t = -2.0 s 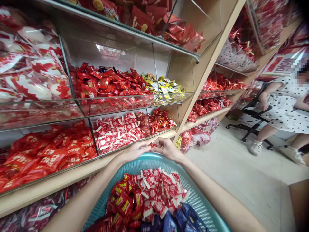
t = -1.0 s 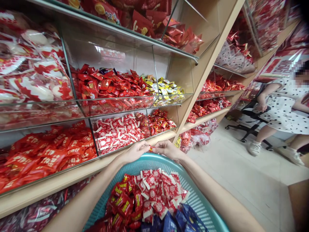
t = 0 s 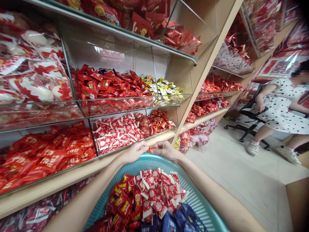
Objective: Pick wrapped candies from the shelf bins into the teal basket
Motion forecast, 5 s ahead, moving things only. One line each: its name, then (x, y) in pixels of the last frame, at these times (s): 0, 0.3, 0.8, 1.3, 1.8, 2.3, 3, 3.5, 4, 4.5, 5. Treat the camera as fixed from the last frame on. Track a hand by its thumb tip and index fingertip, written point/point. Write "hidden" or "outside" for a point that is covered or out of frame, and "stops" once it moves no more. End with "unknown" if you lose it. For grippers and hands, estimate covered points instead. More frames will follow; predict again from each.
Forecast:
red candy with yellow lettering: (152, 148) (152, 144) (148, 146) (145, 153) (156, 117) hidden hidden hidden hidden hidden hidden
left hand: (149, 147)/(148, 151) (146, 147)/(149, 155) (145, 147)/(149, 151) (148, 149)/(145, 157) (147, 149)/(144, 157) (148, 150)/(143, 156) (149, 151)/(146, 157) stops
right hand: (152, 151)/(153, 151) (154, 142)/(152, 144) (150, 150)/(148, 146) (148, 159)/(145, 157) (155, 117)/(156, 120) unknown

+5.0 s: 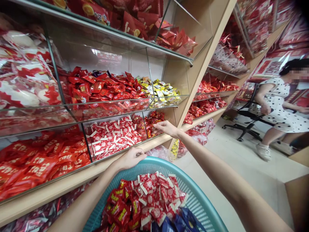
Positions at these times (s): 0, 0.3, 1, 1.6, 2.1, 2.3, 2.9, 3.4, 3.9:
right hand: (154, 126)/(154, 129) (155, 132)/(153, 130) (159, 124)/(160, 125) (154, 128)/(152, 127) (159, 120)/(161, 121) (160, 120)/(162, 121) (157, 128)/(155, 126) (156, 116)/(156, 122) (160, 118)/(156, 116)

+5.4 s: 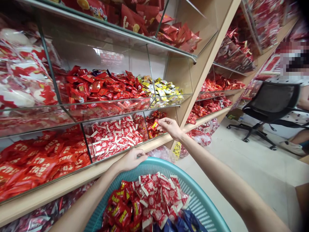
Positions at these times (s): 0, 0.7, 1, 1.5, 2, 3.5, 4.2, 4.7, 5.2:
teal plastic basket: (155, 209) (154, 213) (156, 210) (154, 209) (155, 210) (151, 206) (155, 208) (156, 209) (156, 217)
red candy with yellow lettering: hidden hidden hidden hidden hidden hidden (161, 119) (155, 123) (144, 164)
left hand: (148, 156)/(146, 162) (147, 156)/(143, 163) (147, 155)/(140, 160) (148, 155)/(142, 162) (148, 156)/(144, 162) (149, 156)/(146, 162) stops
right hand: (158, 122)/(159, 122) (137, 171)/(135, 171) (157, 120)/(155, 121) (154, 125)/(151, 121) (157, 119)/(156, 116) (152, 124)/(147, 122) (160, 118)/(158, 115) (159, 125)/(158, 122) (152, 160)/(145, 160)

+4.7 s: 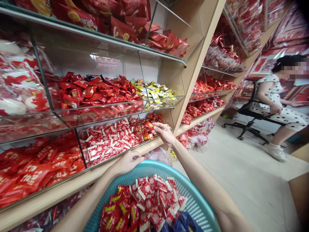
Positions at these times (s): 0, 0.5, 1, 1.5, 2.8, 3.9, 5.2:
teal plastic basket: (153, 212) (152, 220) (151, 217) (153, 214) (152, 212) stops
red candy with yellow lettering: (150, 126) (138, 167) (119, 191) hidden hidden hidden hidden
left hand: (145, 158)/(142, 165) (145, 157)/(142, 164) (142, 152)/(142, 163) (144, 154)/(143, 164) stops
right hand: (154, 128)/(152, 124) (146, 162)/(139, 162) (125, 193)/(117, 190) (151, 136)/(151, 133) (157, 121)/(154, 119) (146, 123)/(147, 127) (151, 124)/(154, 124)

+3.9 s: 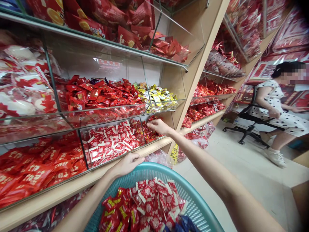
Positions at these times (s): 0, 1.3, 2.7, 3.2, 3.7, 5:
right hand: (147, 125)/(148, 130) (153, 126)/(155, 127) unknown

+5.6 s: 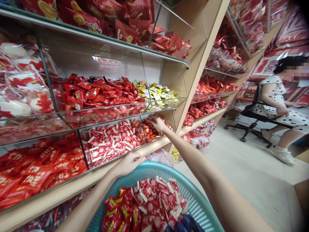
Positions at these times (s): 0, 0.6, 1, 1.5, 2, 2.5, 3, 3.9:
teal plastic basket: (154, 213) (155, 214) (155, 213) (147, 212) (155, 212) (157, 223) (156, 230) (166, 221)
red candy with yellow lettering: hidden hidden hidden hidden (154, 120) (151, 160) (121, 196) hidden
left hand: (146, 158)/(142, 166) (146, 158)/(141, 166) (147, 158)/(142, 166) (146, 158)/(143, 166) (146, 158)/(141, 166) (147, 159)/(142, 165) (146, 159)/(141, 166) (156, 161)/(151, 169)
right hand: (149, 121)/(148, 121) (166, 124)/(165, 125) (157, 121)/(155, 121) (146, 125)/(144, 124) (156, 119)/(155, 120) (153, 154)/(152, 154) (127, 195)/(122, 196) (201, 186)/(190, 180)

